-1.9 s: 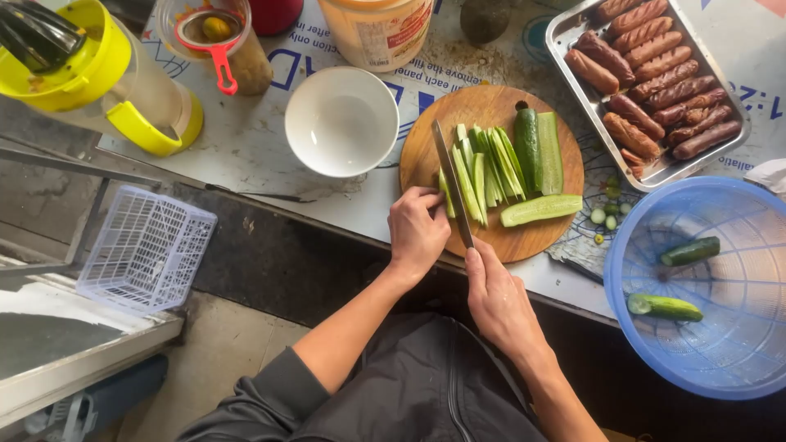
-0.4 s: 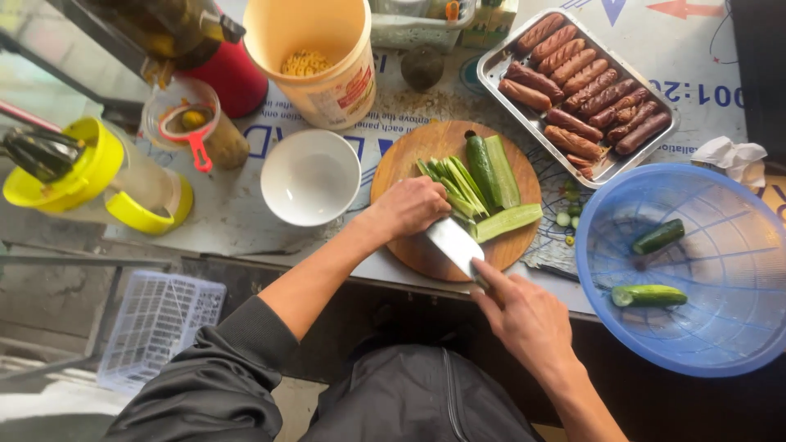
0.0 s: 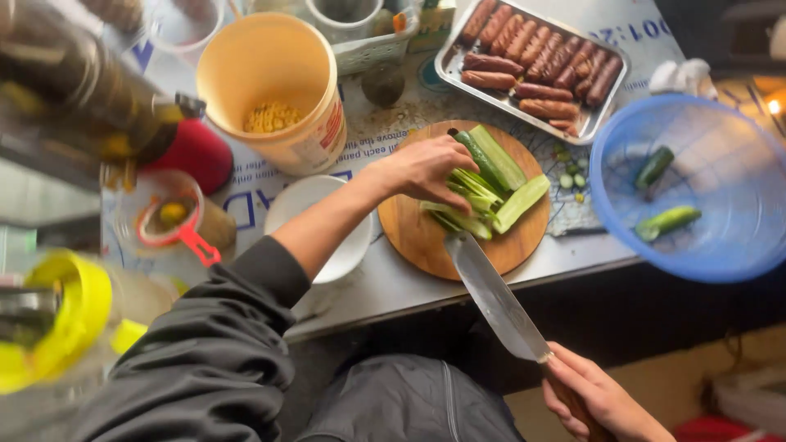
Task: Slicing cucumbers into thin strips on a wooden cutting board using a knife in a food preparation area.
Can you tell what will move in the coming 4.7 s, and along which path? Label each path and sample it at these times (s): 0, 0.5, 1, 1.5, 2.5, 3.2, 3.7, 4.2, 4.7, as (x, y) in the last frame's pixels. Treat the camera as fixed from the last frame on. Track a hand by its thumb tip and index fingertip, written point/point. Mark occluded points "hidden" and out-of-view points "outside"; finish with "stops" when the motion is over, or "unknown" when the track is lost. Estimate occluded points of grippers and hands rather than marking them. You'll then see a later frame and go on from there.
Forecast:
knife with wooden handle: (504, 307) (455, 338) (434, 301) (434, 285) (439, 277) (441, 276) (486, 254) outside outside
bunch of cucumber strips: (468, 200) (470, 214) (465, 209) (461, 203) (476, 210) (473, 213) (519, 168) outside outside
left hand: (469, 216)/(477, 173) (446, 238)/(473, 188) (454, 235)/(455, 195) (453, 225)/(460, 183) (473, 236)/(481, 188) (466, 234)/(481, 188) (504, 196)/(518, 144) outside outside
right hand: (544, 363)/(530, 372) (465, 393)/(458, 412) (432, 339)/(421, 328) (433, 320)/(425, 321) (432, 305)/(425, 313) (437, 303)/(428, 306) (490, 290)/(473, 293) outside outside

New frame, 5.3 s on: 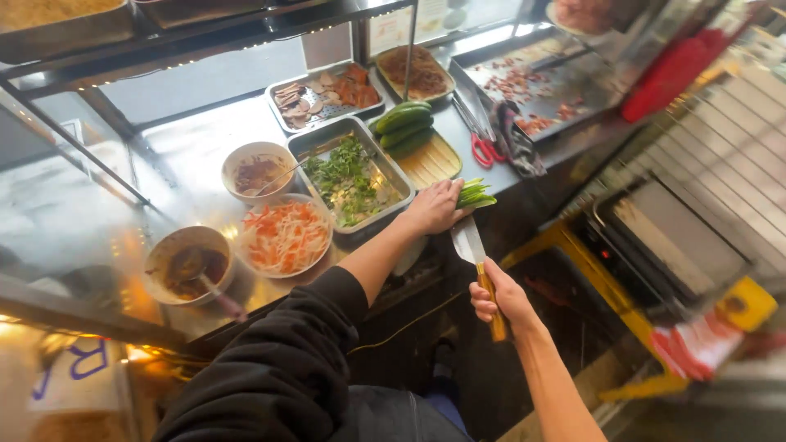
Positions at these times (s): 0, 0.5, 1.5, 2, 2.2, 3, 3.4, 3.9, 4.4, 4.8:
knife with wooden handle: (469, 244) (456, 184) (204, 342) outside outside outside outside outside outside outside
bunch of cucumber strips: (470, 195) (444, 146) hidden hidden hidden hidden hidden hidden hidden hidden
left hand: (470, 212)/(461, 180) (442, 168)/(441, 138) outside outside outside outside outside outside outside outside
right hand: (487, 265)/(470, 272) (469, 187)/(456, 199) (295, 404)/(323, 438) outside outside outside outside outside outside outside

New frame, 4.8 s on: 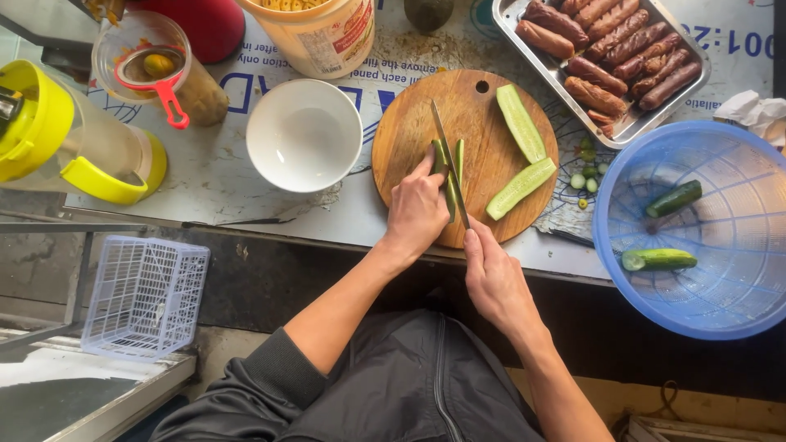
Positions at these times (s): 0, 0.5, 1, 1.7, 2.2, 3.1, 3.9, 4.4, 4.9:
knife with wooden handle: (451, 171) (458, 175) (449, 180) (447, 182) (447, 178) (448, 200) (449, 206) (437, 176) (441, 187)
dark green cucumber half: (446, 178) (441, 179) (440, 176) (443, 180) (439, 181) (438, 190) (440, 195) (436, 195) (433, 196)
left hand: (438, 194)/(447, 173) (435, 193)/(444, 172) (433, 198)/(445, 175) (435, 198)/(447, 179) (437, 195)/(446, 177) (434, 202)/(444, 180) (438, 201)/(441, 183) (434, 204)/(433, 186) (431, 202)/(435, 188)
right hand: (470, 233)/(459, 213) (476, 230)/(463, 218) (466, 238)/(454, 222) (467, 240)/(456, 225) (469, 242)/(455, 229) (466, 256)/(452, 238) (466, 269)/(454, 254) (457, 231)/(446, 218) (465, 251)/(455, 235)

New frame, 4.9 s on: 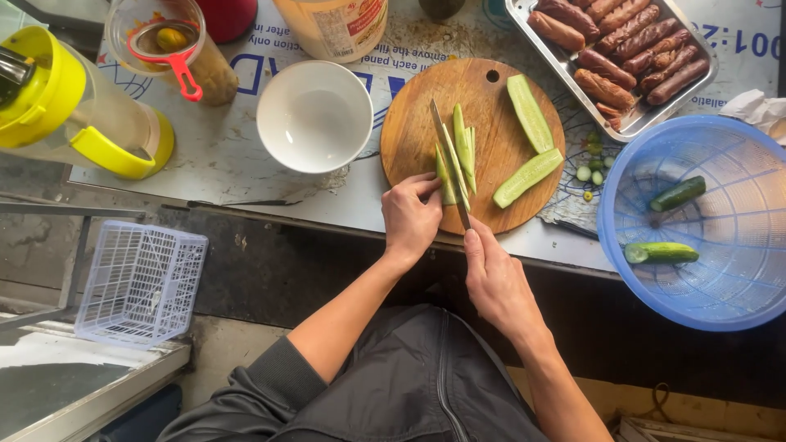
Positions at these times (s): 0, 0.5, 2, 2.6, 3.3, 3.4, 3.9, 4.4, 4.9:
knife with wooden handle: (452, 171) (453, 188) (466, 193) (484, 182) (451, 160) (451, 163) (443, 158) stops
dark green cucumber half: (446, 176) (441, 177) (497, 148) stops
pale cucumber half: (529, 113) (529, 113) (529, 113) (458, 130) (443, 168) stops
left hand: (441, 186)/(445, 173) (443, 185)/(446, 173) (495, 122)/(516, 101) (435, 139)/(480, 122) (446, 172)/(448, 157) (446, 173)/(449, 157) (435, 182)/(440, 170) stops
right hand: (474, 234)/(463, 220) (470, 244)/(460, 231) (474, 224)/(464, 208) (493, 206)/(478, 197) (473, 219)/(463, 206) (471, 220)/(460, 207) (462, 217)/(453, 202) (468, 220)/(457, 205) (470, 208)/(459, 199)

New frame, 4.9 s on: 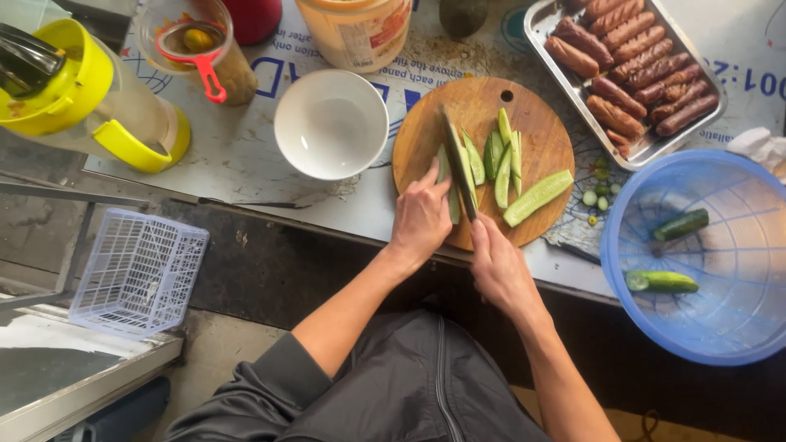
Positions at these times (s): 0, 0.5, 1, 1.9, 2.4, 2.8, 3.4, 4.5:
knife with wooden handle: (461, 171) (456, 183) (452, 172) (450, 178) (453, 175) (450, 193) (445, 186) (495, 205)
left hand: (442, 194)/(453, 179) (444, 195)/(454, 177) (442, 201)/(452, 180) (441, 204)/(451, 181) (438, 207)/(446, 182) (444, 205)/(449, 179) (439, 199)/(442, 188) (496, 163)/(503, 135)
right hand: (479, 223)/(468, 213) (478, 243)/(464, 232) (475, 231)/(460, 219) (471, 237)/(457, 223) (474, 234)/(461, 223) (467, 244)/(454, 237) (469, 243)/(455, 236) (493, 230)/(481, 228)

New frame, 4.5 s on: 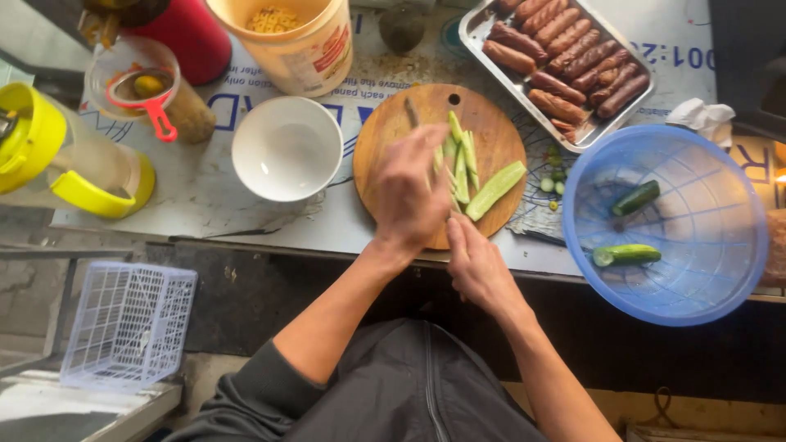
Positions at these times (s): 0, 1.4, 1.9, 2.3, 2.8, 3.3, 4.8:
knife with wooden handle: (450, 205) (421, 172) (420, 176) (426, 170) (414, 169) (413, 176) (410, 181)
pale cucumber half: (495, 190) (413, 180) (414, 180) (411, 181) (415, 186) (411, 184) (411, 191)
left hand: (445, 166)/(447, 138) (413, 191)/(414, 174) (410, 192)/(415, 177) (409, 195)/(413, 176) (409, 195)/(416, 178) (409, 194)/(415, 174) (410, 202)/(415, 184)
right hand: (450, 229)/(442, 229) (445, 226)/(435, 217) (443, 230)/(432, 223) (448, 221)/(437, 211) (439, 222)/(428, 212) (439, 227)/(428, 215) (439, 235)/(427, 225)

